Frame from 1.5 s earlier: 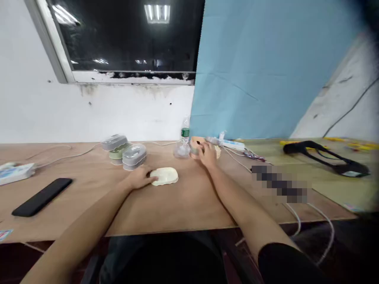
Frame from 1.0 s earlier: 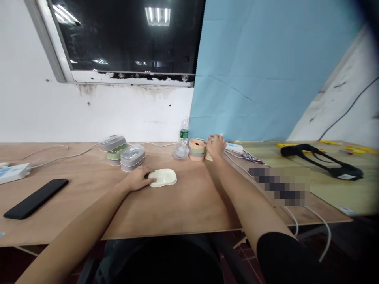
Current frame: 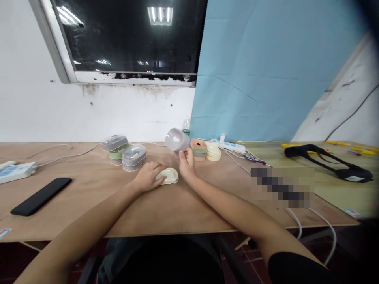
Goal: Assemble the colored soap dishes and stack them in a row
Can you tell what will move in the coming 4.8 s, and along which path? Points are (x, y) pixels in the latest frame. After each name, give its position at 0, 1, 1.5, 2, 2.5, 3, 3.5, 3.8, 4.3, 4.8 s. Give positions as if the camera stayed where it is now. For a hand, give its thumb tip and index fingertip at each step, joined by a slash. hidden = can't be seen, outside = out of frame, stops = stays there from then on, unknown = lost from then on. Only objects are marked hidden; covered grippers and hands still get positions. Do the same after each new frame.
gray soap dish tray: (177, 140) (162, 161) (164, 169) (165, 173) stops
left hand: (166, 177)/(168, 167) (160, 174)/(155, 153) (162, 182)/(160, 161) (162, 185)/(161, 165) (162, 184)/(160, 166) stops
right hand: (181, 150)/(181, 150) (176, 156)/(170, 160) (173, 160)/(173, 160) (174, 166)/(172, 169) (179, 158)/(181, 151) (185, 153)/(183, 152) (185, 154)/(183, 153) (195, 151)/(195, 145) (197, 151)/(196, 146) (186, 155)/(184, 153)

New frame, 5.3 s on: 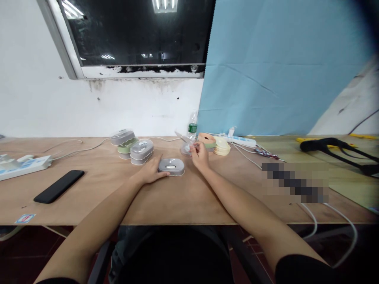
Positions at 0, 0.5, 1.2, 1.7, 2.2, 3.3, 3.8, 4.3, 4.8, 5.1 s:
gray soap dish tray: (171, 166) (171, 169) (170, 167) (170, 166) (163, 160) (157, 156) (152, 153) (148, 152) stops
clear soap dish lid: (184, 139) (169, 155) (170, 163) (170, 162) (163, 157) (157, 153) (152, 150) (148, 149) stops
stack of two gray soap dishes: (142, 151) (142, 151) (142, 151) (142, 151) (142, 151) (139, 150) (135, 149) (129, 149) stops
stack of gray and green soap dishes: (124, 144) (124, 144) (124, 144) (124, 144) (124, 144) (124, 144) (118, 143) (112, 143) stops
left hand: (169, 174)/(163, 153) (165, 164)/(155, 144) (168, 173)/(165, 157) (166, 171)/(164, 157) (164, 167)/(162, 159) (159, 163)/(161, 155) (156, 160)/(158, 152) (153, 157)/(153, 148) (184, 182)/(188, 168) (183, 184)/(187, 172)
right hand: (191, 146)/(192, 144) (179, 153)/(183, 163) (179, 159)/(188, 170) (179, 158)/(184, 166) (183, 155)/(184, 156) (197, 145)/(199, 139) (179, 155)/(177, 148) (180, 153)/(179, 147) (200, 145)/(185, 146) (200, 145)/(185, 146)

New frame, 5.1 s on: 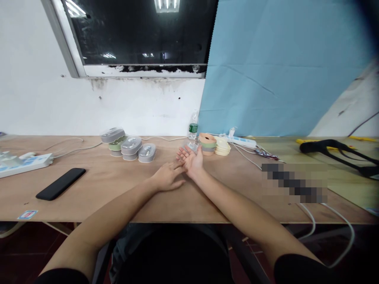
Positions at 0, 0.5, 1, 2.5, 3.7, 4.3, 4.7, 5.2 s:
cream soap dish base: (223, 143) (223, 143) (223, 143) (209, 133) (174, 169) (174, 169) (174, 169) (173, 173)
peach soap dish tray: (207, 138) (207, 138) (207, 138) hidden (206, 138) (206, 132) (183, 142) (175, 155)
left hand: (183, 183)/(187, 171) (181, 185)/(188, 168) (176, 181)/(180, 169) (170, 173)/(170, 157) (172, 177)/(170, 164) (172, 177)/(170, 163) (170, 170)/(163, 151) (166, 159)/(162, 145)
right hand: (201, 145)/(185, 146) (202, 144)/(184, 145) (212, 141)/(207, 143) (218, 141)/(216, 141) (204, 147)/(209, 145) (201, 145)/(211, 143) (189, 151)/(195, 146) (187, 148)/(190, 157)

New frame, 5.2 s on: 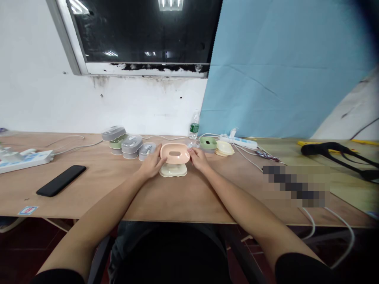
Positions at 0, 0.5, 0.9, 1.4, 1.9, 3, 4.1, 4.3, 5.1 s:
peach soap dish tray: (175, 154) (174, 164) (174, 166) (175, 167) (175, 168) (175, 168) (170, 155) (155, 145) (150, 144)
clear soap dish lid: (192, 145) (192, 145) (192, 145) (190, 148) (190, 145) (175, 163) (171, 152) (156, 141) (150, 140)
left hand: (166, 158)/(163, 144) (166, 161)/(162, 160) (167, 164)/(161, 166) (168, 163)/(161, 169) (168, 164)/(163, 166) (165, 161)/(164, 159) (165, 165)/(164, 146) (156, 157)/(150, 140) (150, 151)/(147, 141)
right hand: (188, 148)/(191, 157) (184, 156)/(190, 166) (181, 159)/(189, 166) (190, 151)/(190, 149) (191, 150)/(196, 148) (182, 157)/(191, 168) (184, 154)/(187, 163) (182, 158)/(187, 163) (187, 152)/(188, 155)

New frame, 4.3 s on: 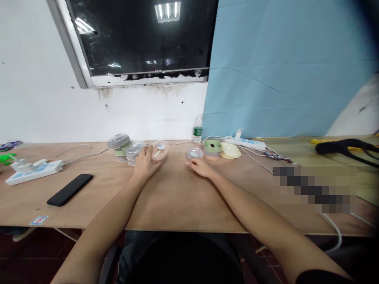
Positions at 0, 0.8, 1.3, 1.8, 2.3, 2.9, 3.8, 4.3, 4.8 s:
peach soap dish tray: (159, 151) (153, 150) stops
clear soap dish lid: (160, 148) (154, 146) stops
cream soap dish base: (230, 149) (230, 149) (230, 149) (234, 150) (230, 131) (178, 161) (179, 179) stops
green soap dish tray: (213, 146) (213, 146) (213, 146) (213, 146) (213, 146) (213, 146) (213, 146) (212, 147) (202, 135)
left hand: (160, 163)/(154, 146) (154, 157)/(151, 148) (169, 168)/(170, 161) (173, 176)/(175, 172) (173, 176)/(175, 167) (176, 173)/(173, 156) (177, 181)/(176, 171) (173, 178)/(175, 166) (174, 173)/(171, 155)
right hand: (187, 163)/(192, 169) (192, 157)/(193, 160) (227, 144)/(225, 142) (225, 154)/(227, 154) (228, 145)/(234, 143) (187, 160)/(192, 167) (194, 155)/(194, 156) (212, 151)/(215, 146) (209, 146)/(209, 144)

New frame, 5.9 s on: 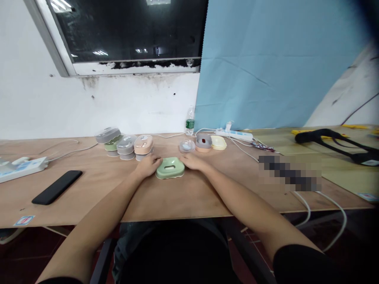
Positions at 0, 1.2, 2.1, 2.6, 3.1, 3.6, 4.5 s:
green soap dish tray: (170, 167) (169, 168) (169, 168) (168, 168) (169, 168) (169, 168) (132, 133)
clear soap dish lid: (187, 146) (176, 140) (169, 163) (168, 163) (170, 163) (170, 163) (132, 129)
left hand: (162, 159)/(162, 162) (163, 157)/(156, 143) (162, 158)/(162, 161) (161, 157)/(162, 160) (168, 171)/(167, 155) (166, 176)/(166, 156) (140, 144)/(117, 133)
right hand: (178, 156)/(183, 164) (188, 141)/(185, 146) (175, 157)/(177, 163) (173, 158)/(172, 160) (175, 156)/(176, 158) (174, 157)/(174, 159) (178, 151)/(179, 156)

